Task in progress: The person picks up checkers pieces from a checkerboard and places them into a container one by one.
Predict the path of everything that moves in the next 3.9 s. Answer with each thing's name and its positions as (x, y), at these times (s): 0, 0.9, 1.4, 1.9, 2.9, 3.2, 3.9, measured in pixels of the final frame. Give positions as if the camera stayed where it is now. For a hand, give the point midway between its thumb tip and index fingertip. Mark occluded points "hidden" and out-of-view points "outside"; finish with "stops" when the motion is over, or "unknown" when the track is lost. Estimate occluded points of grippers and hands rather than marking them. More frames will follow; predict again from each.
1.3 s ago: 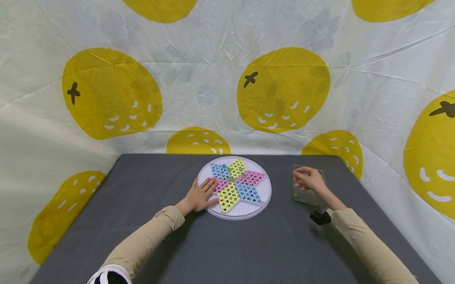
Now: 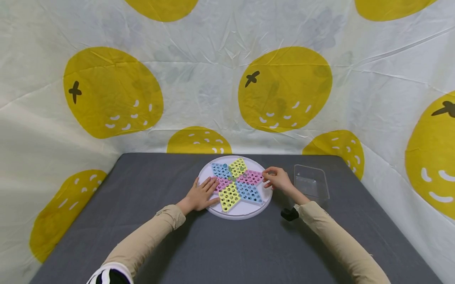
right hand: (267, 175) (253, 178) (249, 176) (249, 177) (250, 177) (250, 177) (255, 178)

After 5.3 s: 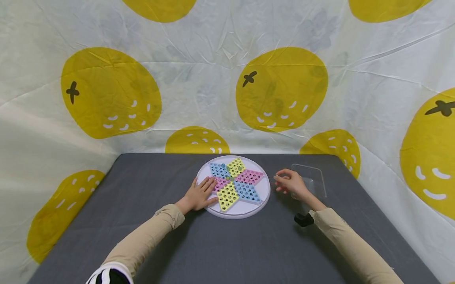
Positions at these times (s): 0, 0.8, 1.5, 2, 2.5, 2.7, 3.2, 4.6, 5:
pale glass marble: (275, 175) (292, 175) (307, 177) (311, 178) hidden hidden hidden hidden hidden
right hand: (280, 177) (299, 177) (312, 178) (317, 179) (316, 178) (316, 178) (316, 178) (298, 174) (286, 174)

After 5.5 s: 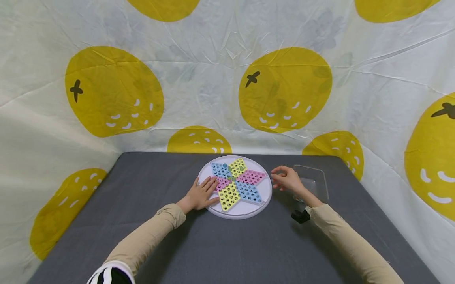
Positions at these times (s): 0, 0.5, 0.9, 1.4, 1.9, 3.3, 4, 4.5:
right hand: (276, 175) (266, 175) (256, 175) (246, 176) (240, 178) (237, 180) (240, 179) (244, 179)

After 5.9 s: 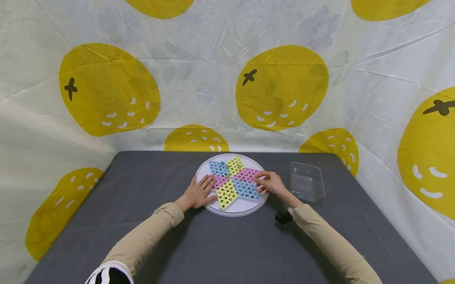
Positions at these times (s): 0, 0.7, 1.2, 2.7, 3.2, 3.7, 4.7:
green glass marble: (254, 177) (266, 179) (277, 177) (310, 176) hidden hidden hidden
right hand: (259, 180) (272, 181) (283, 179) (316, 177) (318, 174) stops

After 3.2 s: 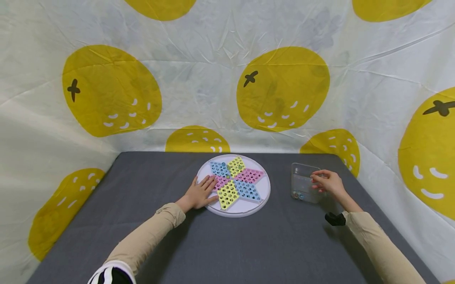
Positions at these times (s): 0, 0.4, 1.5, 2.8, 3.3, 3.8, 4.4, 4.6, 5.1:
right hand: (318, 175) (318, 174) (315, 174) (285, 172) (269, 173) (257, 174) (243, 176) (239, 177) (233, 176)

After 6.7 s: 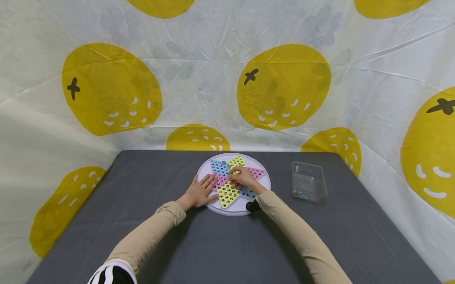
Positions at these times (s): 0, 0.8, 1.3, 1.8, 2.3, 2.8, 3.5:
green glass marble: (228, 175) (236, 175) (243, 175) (253, 176) (267, 178) (279, 179) (299, 179)
right hand: (232, 176) (241, 177) (248, 178) (258, 178) (272, 181) (285, 182) (306, 181)

